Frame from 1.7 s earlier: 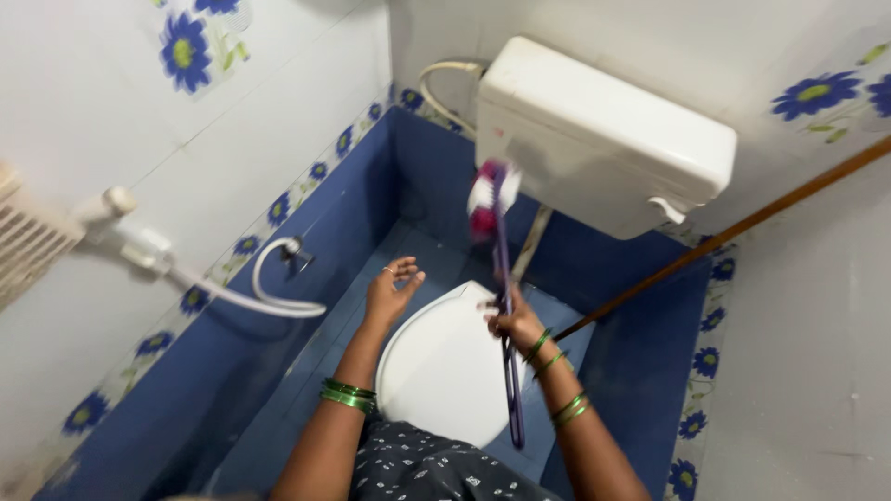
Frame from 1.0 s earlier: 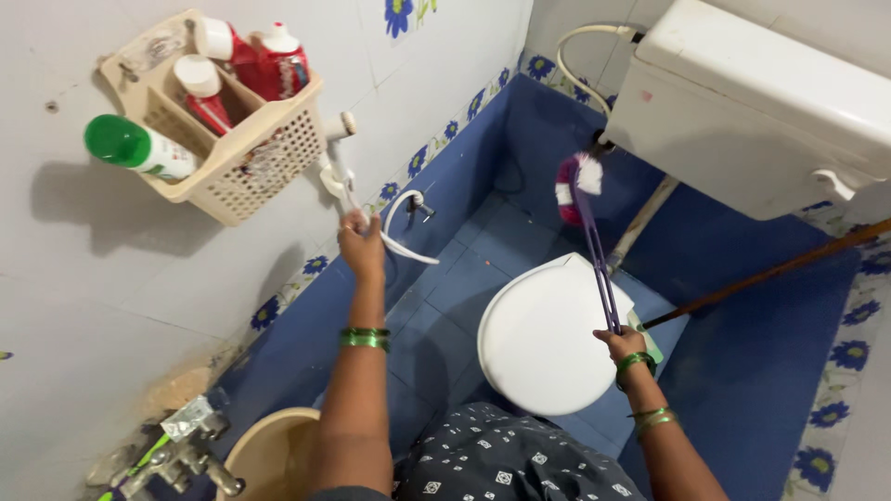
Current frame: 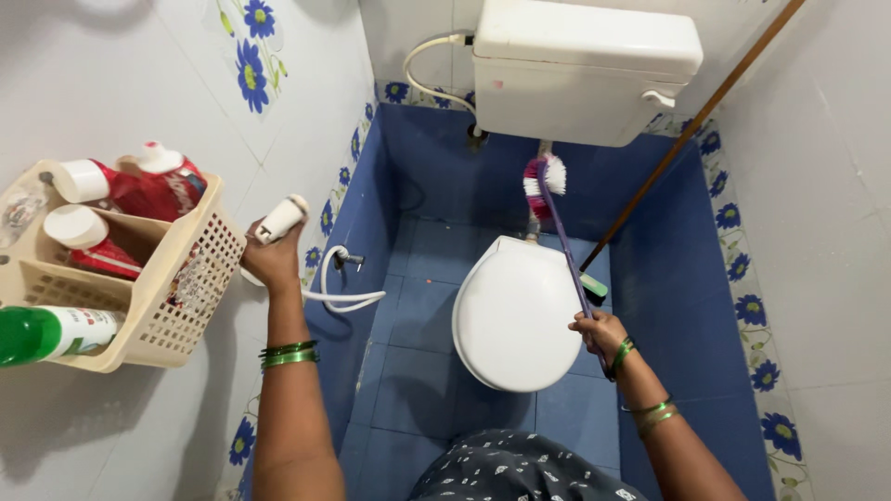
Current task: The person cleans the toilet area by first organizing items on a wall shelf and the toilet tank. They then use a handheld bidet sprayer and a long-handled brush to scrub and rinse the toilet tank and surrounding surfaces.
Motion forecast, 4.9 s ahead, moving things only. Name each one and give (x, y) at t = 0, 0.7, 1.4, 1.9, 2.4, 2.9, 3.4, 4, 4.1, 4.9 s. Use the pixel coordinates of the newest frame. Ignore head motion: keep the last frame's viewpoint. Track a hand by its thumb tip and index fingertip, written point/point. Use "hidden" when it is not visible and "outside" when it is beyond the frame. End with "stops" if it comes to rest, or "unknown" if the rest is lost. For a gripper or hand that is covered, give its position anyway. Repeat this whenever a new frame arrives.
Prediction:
purple long-handled toilet brush: (567, 250) (584, 227) (636, 206) (658, 200) (713, 101) (586, 70) (535, 54) (530, 97) (605, 103) (518, 125)
white handheld bidet sprayer: (277, 227) (465, 200) (484, 119) (625, 149) (480, 204) (469, 218) (434, 171) (413, 163) (404, 165) (412, 163)
left hand: (302, 218)/(269, 220) (479, 207)/(453, 197) (492, 119)/(465, 125) (620, 151)/(594, 148) (482, 214)/(458, 204) (466, 225)/(444, 221) (442, 189)/(419, 178) (427, 184)/(408, 177) (422, 182)/(401, 176) (423, 180)/(400, 173)
right hand: (573, 324)/(575, 320) (591, 305)/(591, 297) (643, 299)/(645, 290) (659, 290)/(658, 278) (689, 202)/(721, 169) (609, 139)/(622, 121) (560, 109)/(584, 105) (543, 176)/(569, 162) (577, 178)/(607, 172) (543, 202)/(565, 183)

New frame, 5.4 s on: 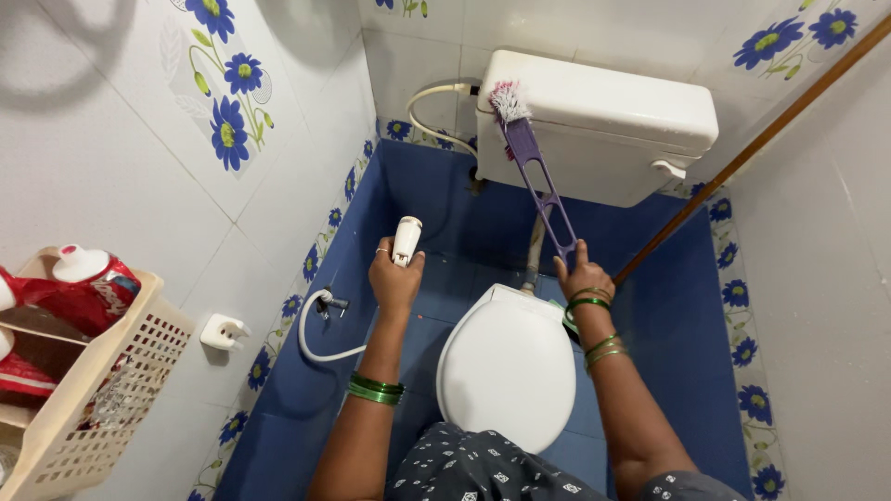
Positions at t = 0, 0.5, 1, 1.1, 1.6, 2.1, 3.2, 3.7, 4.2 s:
purple long-handled toilet brush: (539, 178) (546, 179) (562, 169) (607, 181) (615, 163) (640, 143) (590, 174) (574, 181) (572, 191)
white handheld bidet sprayer: (405, 244) (403, 237) (407, 209) (403, 209) (407, 202) (404, 195) (405, 212) (407, 213) (420, 213)
left hand: (419, 252)/(398, 241) (420, 246)/(398, 236) (425, 222)/(404, 212) (423, 219)/(401, 209) (425, 210)/(403, 199) (421, 206)/(400, 194) (426, 221)/(405, 211) (427, 223)/(406, 212) (439, 224)/(418, 214)
right hand: (560, 264)/(587, 244) (583, 256)/(606, 235) (611, 240)/(634, 217) (643, 243)/(666, 219) (670, 223)/(692, 193) (707, 208)/(728, 175) (574, 261)/(604, 251) (560, 267)/(588, 255) (559, 277)/(588, 265)

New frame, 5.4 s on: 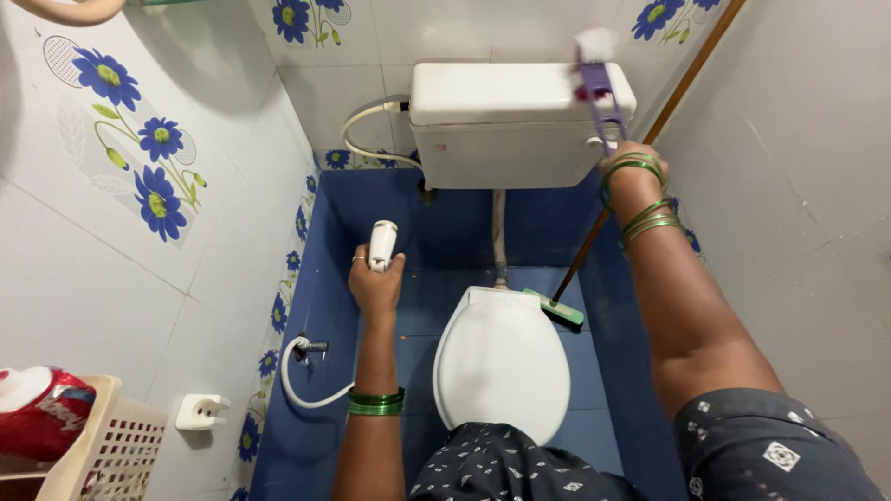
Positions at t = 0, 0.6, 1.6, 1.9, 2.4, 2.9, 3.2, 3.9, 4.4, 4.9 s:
purple long-handled toilet brush: (606, 111) (586, 103) (596, 108) (447, 125) (484, 120) (569, 109) (503, 114) (575, 110) (484, 121) (537, 102)
white handheld bidet sprayer: (381, 248) (370, 248) (357, 252) (366, 254) (360, 251) (355, 249) (372, 248) (357, 264) (393, 265) (388, 266)
left hand: (403, 253)/(380, 246) (391, 253)/(370, 247) (377, 257)/(356, 250) (384, 260)/(363, 252) (377, 258)/(356, 251) (376, 256)/(354, 250) (388, 257)/(367, 249) (379, 268)/(356, 262) (411, 270)/(390, 261) (405, 272)/(384, 263)
right hand: (598, 162)/(615, 164) (577, 165)/(589, 165) (604, 182)/(626, 152) (492, 200)/(505, 161) (505, 200)/(526, 156) (560, 189)/(589, 156) (525, 195)/(545, 160) (575, 192)/(605, 163) (515, 191)/(538, 157) (556, 180)/(569, 164)

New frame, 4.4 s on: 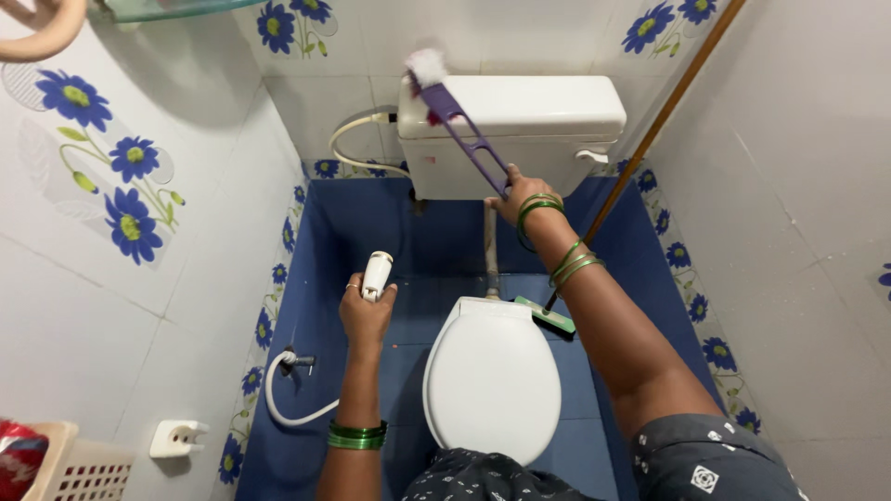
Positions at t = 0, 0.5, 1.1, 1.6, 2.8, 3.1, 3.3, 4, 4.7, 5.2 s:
purple long-handled toilet brush: (466, 131) (519, 111) (523, 111) (569, 113) (578, 122) (463, 144) (547, 132) (631, 127) (551, 116) (534, 122)
white handheld bidet sprayer: (374, 278) (369, 279) (356, 275) (346, 272) (344, 280) (388, 273) (394, 275) (414, 268) (403, 260) (362, 273)
left hand: (393, 283)/(371, 274) (386, 285)/(366, 277) (374, 283)/(351, 275) (365, 278)/(342, 268) (364, 286)/(343, 277) (404, 282)/(384, 273) (409, 282)/(386, 272) (433, 275)/(411, 264) (423, 268)/(401, 260) (383, 278)/(360, 271)
right hand: (498, 201)/(521, 166) (540, 190)/(553, 174) (541, 198)/(560, 172) (560, 183)/(580, 176) (565, 188)/(595, 175) (499, 210)/(523, 185) (556, 199)/(578, 184) (608, 174)/(615, 177) (571, 170)/(569, 177) (523, 185)/(524, 193)

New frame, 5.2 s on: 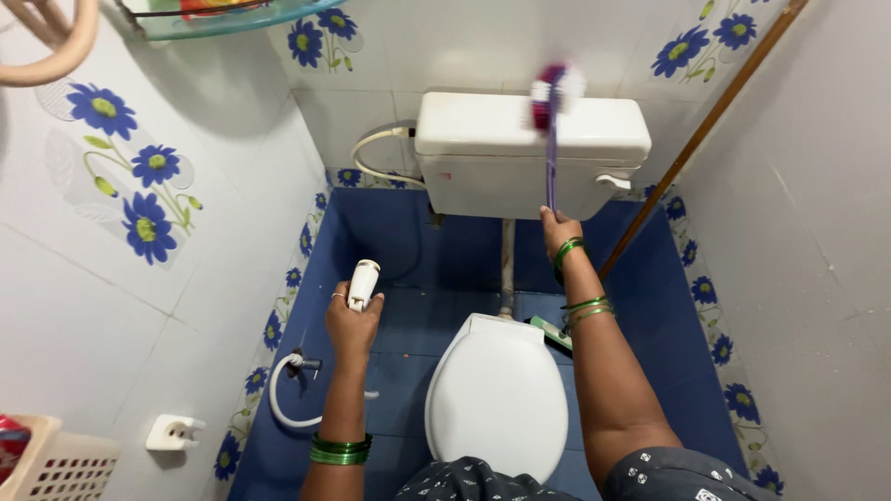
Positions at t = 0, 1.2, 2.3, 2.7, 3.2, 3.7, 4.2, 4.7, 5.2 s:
purple long-handled toilet brush: (551, 147) (574, 152) (632, 180) (627, 152) (459, 138) (454, 137) (478, 121) (496, 118) (487, 143)
white handheld bidet sprayer: (362, 287) (351, 291) (402, 290) (390, 291) (368, 302) (359, 300) (367, 298) (371, 306) (353, 236)
left hand: (382, 294)/(360, 284) (374, 298)/(352, 290) (419, 299)/(399, 289) (409, 301)/(389, 290) (385, 311)/(364, 299) (377, 308)/(356, 297) (384, 306)/(366, 297) (386, 314)/(369, 304) (368, 247)/(347, 234)
right hand: (536, 209)/(537, 218) (546, 209)/(555, 222) (601, 248)/(624, 247) (617, 209)/(634, 218) (475, 192)/(493, 205) (490, 189)/(514, 179) (502, 177)/(523, 162) (553, 159)/(566, 155) (510, 218)/(534, 206)

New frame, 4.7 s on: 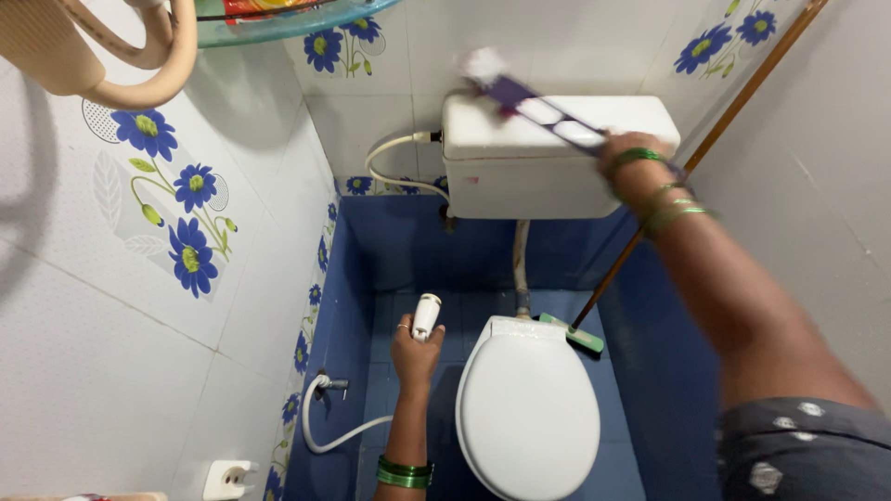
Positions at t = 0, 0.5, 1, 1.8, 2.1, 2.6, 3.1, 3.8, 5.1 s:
purple long-handled toilet brush: (543, 113) (537, 140) (632, 164) (530, 199) (662, 209) (624, 272) (631, 246) (642, 244) (654, 247)
white handheld bidet sprayer: (425, 319) (406, 247) (439, 181) (467, 193) (485, 217) (514, 269) (508, 287) (500, 295) (499, 303)
left hand: (442, 326)/(421, 317) (422, 257)/(398, 246) (450, 194)/(432, 185) (482, 209)/(459, 196) (500, 234)/(477, 225) (532, 281)/(510, 273) (525, 300)/(505, 292) (517, 306)/(497, 299) (517, 309)/(497, 302)
right hand: (608, 153)/(618, 148) (566, 216)/(586, 202) (629, 247)/(655, 232) (571, 279)/(592, 255) (627, 289)/(653, 281) (606, 327)/(614, 323) (627, 255)/(611, 263) (625, 261)/(619, 254) (643, 253)/(639, 251)

